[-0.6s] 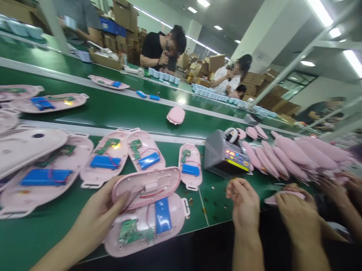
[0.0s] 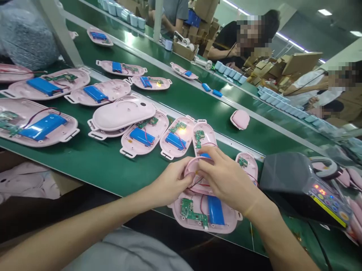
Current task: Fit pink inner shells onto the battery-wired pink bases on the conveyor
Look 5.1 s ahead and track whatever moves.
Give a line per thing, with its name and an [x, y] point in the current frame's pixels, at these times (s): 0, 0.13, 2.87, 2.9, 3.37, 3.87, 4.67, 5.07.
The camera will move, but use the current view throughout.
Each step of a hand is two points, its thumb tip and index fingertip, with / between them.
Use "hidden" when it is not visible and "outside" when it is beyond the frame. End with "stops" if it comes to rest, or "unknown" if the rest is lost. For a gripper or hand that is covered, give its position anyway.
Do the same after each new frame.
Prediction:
pink inner shell with padded cover: [199, 175] [198, 174] [233, 114] stops
pink base with blue battery: [151, 83] [151, 83] [196, 190] [197, 190] [206, 204] [203, 199] [201, 204] [201, 204]
pink inner shell with padded cover: hidden hidden hidden hidden hidden hidden [215, 178] [205, 175]
left hand: [195, 176]/[201, 173] [192, 176]/[198, 174] [195, 205]/[189, 187] [195, 206]/[190, 189] [205, 228]/[201, 220] [207, 186]/[200, 182] [201, 175]/[192, 160] [202, 173]/[201, 167]

